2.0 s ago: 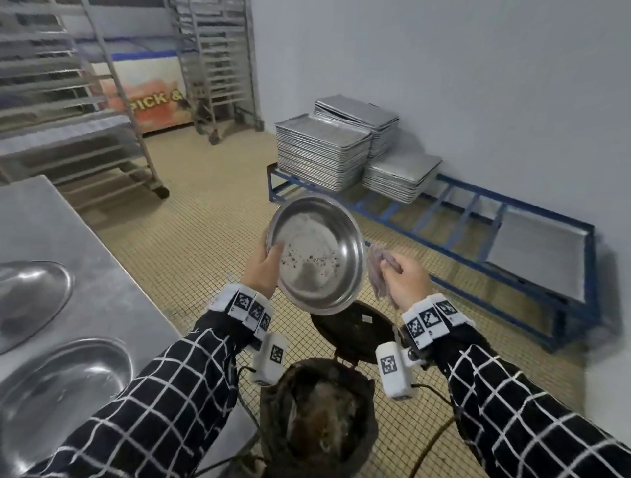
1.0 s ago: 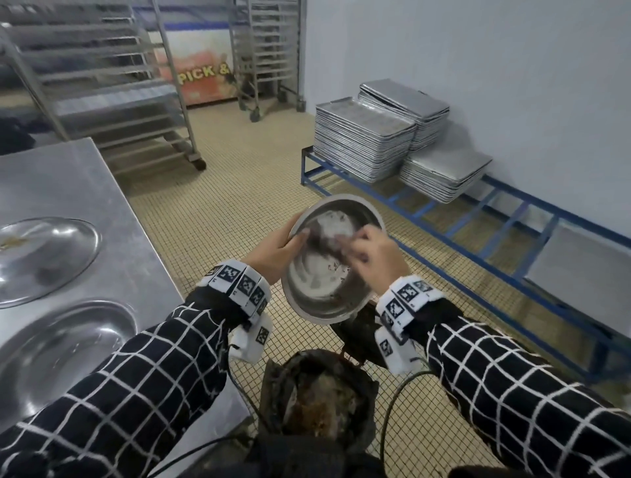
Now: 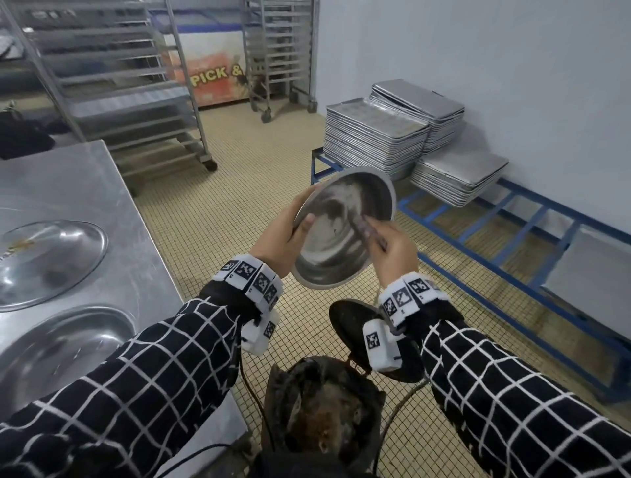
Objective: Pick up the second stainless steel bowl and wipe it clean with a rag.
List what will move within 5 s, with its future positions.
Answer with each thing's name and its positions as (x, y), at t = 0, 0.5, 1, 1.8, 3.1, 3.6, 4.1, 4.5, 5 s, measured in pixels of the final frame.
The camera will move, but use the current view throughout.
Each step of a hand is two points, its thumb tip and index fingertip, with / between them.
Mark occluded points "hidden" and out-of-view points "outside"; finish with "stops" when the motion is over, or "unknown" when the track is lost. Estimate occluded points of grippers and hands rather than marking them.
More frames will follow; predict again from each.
stainless steel bowl: (343, 228) (341, 227) (342, 225) (334, 226) (334, 251) (331, 218) (310, 233) (321, 231) (319, 227)
grey-purple rag: (367, 229) (326, 259) (353, 238) (331, 287) (386, 206) (407, 225) (376, 257) (301, 273) (319, 263)
left hand: (313, 211)/(317, 184) (304, 201)/(308, 185) (309, 208)/(312, 187) (296, 201)/(301, 182) (289, 210)/(304, 214) (299, 235)/(271, 180) (273, 214)/(273, 191) (279, 201)/(289, 186) (281, 194)/(290, 183)
right hand: (368, 229)/(367, 214) (340, 273)/(327, 260) (360, 238)/(357, 224) (346, 284)/(330, 273) (376, 219)/(384, 202) (389, 227)/(392, 227) (374, 259)/(369, 264) (306, 298)/(299, 276) (324, 278)/(321, 256)

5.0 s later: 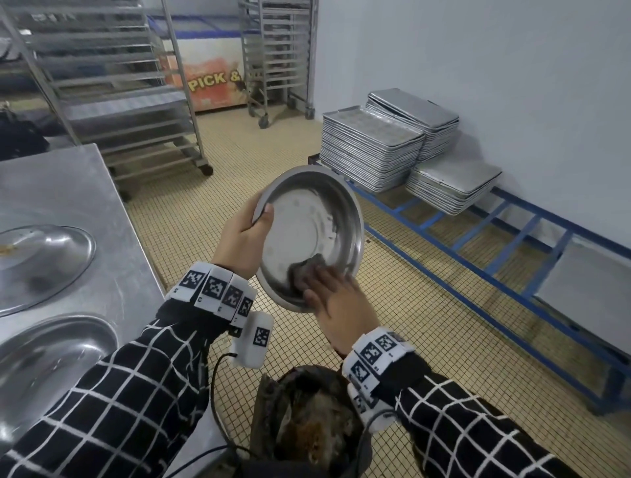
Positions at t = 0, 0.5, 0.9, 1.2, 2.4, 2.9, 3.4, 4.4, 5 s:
stainless steel bowl: (308, 238) (315, 283) (320, 228) (292, 236) (303, 263) (309, 294) (286, 241) (291, 256) (304, 286)
grey-purple rag: (309, 273) (372, 247) (387, 248) (359, 265) (348, 243) (368, 249) (363, 264) (287, 297) (331, 239)
left hand: (269, 204)/(279, 193) (276, 237)/(285, 229) (295, 251)/(272, 209) (259, 240)/(249, 210) (263, 230)/(275, 220) (265, 252)/(273, 239) (250, 249)/(246, 225) (247, 229)/(258, 219) (260, 253)/(270, 254)
right hand: (312, 289)/(311, 266) (362, 257)/(364, 252) (371, 246)/(372, 250) (357, 259)/(353, 272) (333, 266)/(349, 232) (357, 259)/(359, 261) (358, 259)/(351, 265) (292, 314)/(286, 303) (340, 251)/(340, 223)

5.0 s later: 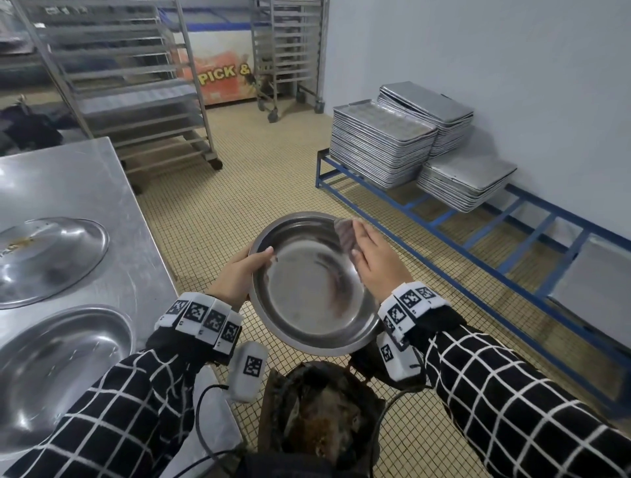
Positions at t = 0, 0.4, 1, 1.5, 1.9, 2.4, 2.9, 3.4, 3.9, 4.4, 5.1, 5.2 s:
stainless steel bowl: (317, 283) (320, 279) (327, 267) (324, 230) (326, 236) (328, 250) (328, 205) (317, 221) (315, 242) (284, 202) (301, 250) (303, 253)
grey-purple rag: (345, 236) (373, 235) (385, 227) (392, 246) (400, 231) (397, 225) (398, 227) (390, 228) (387, 216) (354, 267) (308, 214) (302, 214)
left hand: (273, 249)/(284, 250) (275, 240)/(288, 234) (272, 227)/(290, 249) (277, 228)/(274, 220) (266, 217)/(290, 223) (276, 219)/(288, 221) (291, 218)/(284, 222) (268, 225)/(287, 231) (253, 213)/(275, 219) (236, 215)/(245, 205) (256, 233)/(266, 218) (257, 234)/(267, 219)
right hand: (354, 248)/(354, 220) (372, 237)/(370, 234) (381, 220)/(376, 223) (387, 237)/(386, 239) (397, 220)/(392, 230) (391, 217)/(387, 223) (396, 212)/(393, 218) (385, 221)/(383, 225) (377, 208)/(375, 217) (356, 251)/(349, 262) (311, 220)/(312, 203) (309, 234)/(306, 218)

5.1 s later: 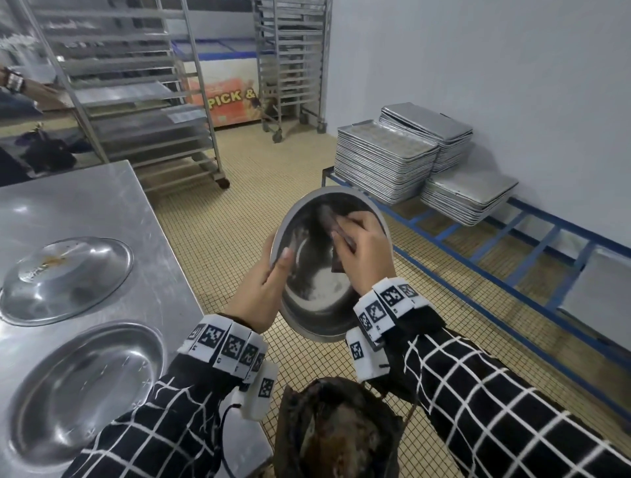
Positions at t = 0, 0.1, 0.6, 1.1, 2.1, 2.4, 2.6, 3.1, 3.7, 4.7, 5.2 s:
stainless steel bowl: (330, 263) (332, 265) (311, 248) (322, 274) (354, 255) (360, 259) (353, 254) (365, 251) (369, 268) (370, 288) (385, 286)
grey-purple rag: (333, 229) (327, 229) (307, 302) (359, 291) (368, 256) (395, 216) (393, 251) (408, 208) (395, 218) (386, 238) (403, 241)
left hand: (291, 247)/(295, 234) (292, 248)/(296, 234) (267, 228)/(282, 225) (294, 238)/(288, 232) (309, 233)/(319, 247) (309, 231)/(325, 242) (303, 232)/(318, 242) (317, 228)/(332, 238) (333, 235)/(342, 251) (360, 246)/(358, 264) (339, 253)/(339, 267)
right hand: (336, 234)/(336, 219) (334, 248)/(330, 233) (308, 325)/(309, 302) (351, 287)/(351, 283) (358, 292)/(366, 253) (396, 241)/(405, 208) (385, 285)/(394, 251) (406, 244)/(417, 206) (408, 251)/(409, 218) (384, 265)/(388, 234) (454, 266)/(440, 266)

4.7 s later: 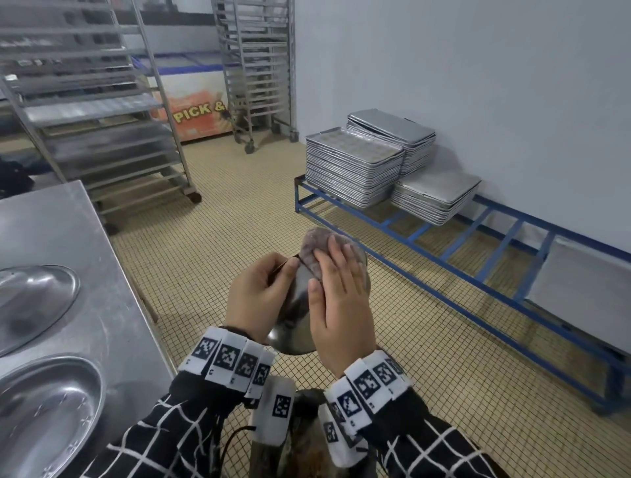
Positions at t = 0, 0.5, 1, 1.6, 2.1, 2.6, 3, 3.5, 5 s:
stainless steel bowl: (308, 301) (327, 297) (325, 315) (310, 292) (315, 294) (320, 311) (312, 322) (314, 302) (320, 313)
grey-purple rag: (320, 248) (340, 249) (356, 250) (352, 265) (367, 261) (378, 268) (336, 266) (360, 283) (349, 248)
left hand: (296, 258)/(294, 277) (276, 267)/(280, 280) (293, 265)/(304, 282) (280, 247)/(288, 271) (293, 258)/(289, 277) (288, 269)/(291, 272) (287, 263)/(290, 287) (280, 252)/(287, 278) (289, 257)/(295, 280)
right hand: (319, 276)/(324, 244) (395, 270)/(382, 272) (360, 253)/(357, 242) (348, 270)/(353, 247) (371, 263)/(366, 247) (368, 261)/(360, 268) (335, 265)/(337, 257) (364, 278)/(368, 256) (347, 246)/(344, 246)

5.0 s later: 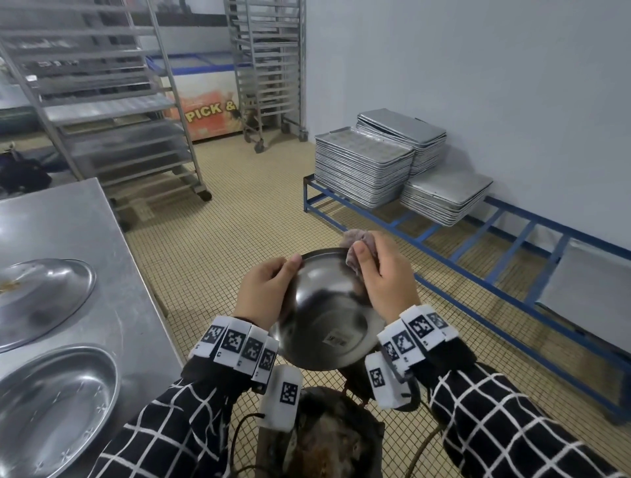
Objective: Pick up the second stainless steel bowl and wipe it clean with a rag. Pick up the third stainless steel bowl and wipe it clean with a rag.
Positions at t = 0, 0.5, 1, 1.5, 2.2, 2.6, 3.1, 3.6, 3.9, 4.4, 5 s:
stainless steel bowl: (328, 309) (326, 287) (339, 273) (335, 295) (292, 286) (267, 295) (49, 343) outside outside outside outside
grey-purple rag: (358, 246) (372, 270) (390, 226) (380, 242) (343, 249) (329, 321) (171, 357) outside outside hidden hidden
left hand: (298, 254)/(304, 277) (286, 244)/(302, 263) (308, 226)/(315, 251) (299, 246)/(311, 256) (261, 239)/(272, 263) (209, 264)/(216, 283) outside outside outside outside outside
right hand: (356, 245)/(353, 244) (378, 256)/(377, 245) (394, 236)/(389, 221) (377, 240)/(373, 248) (344, 260)/(344, 248) (328, 269)/(313, 271) (139, 326)/(136, 313) outside outside outside outside

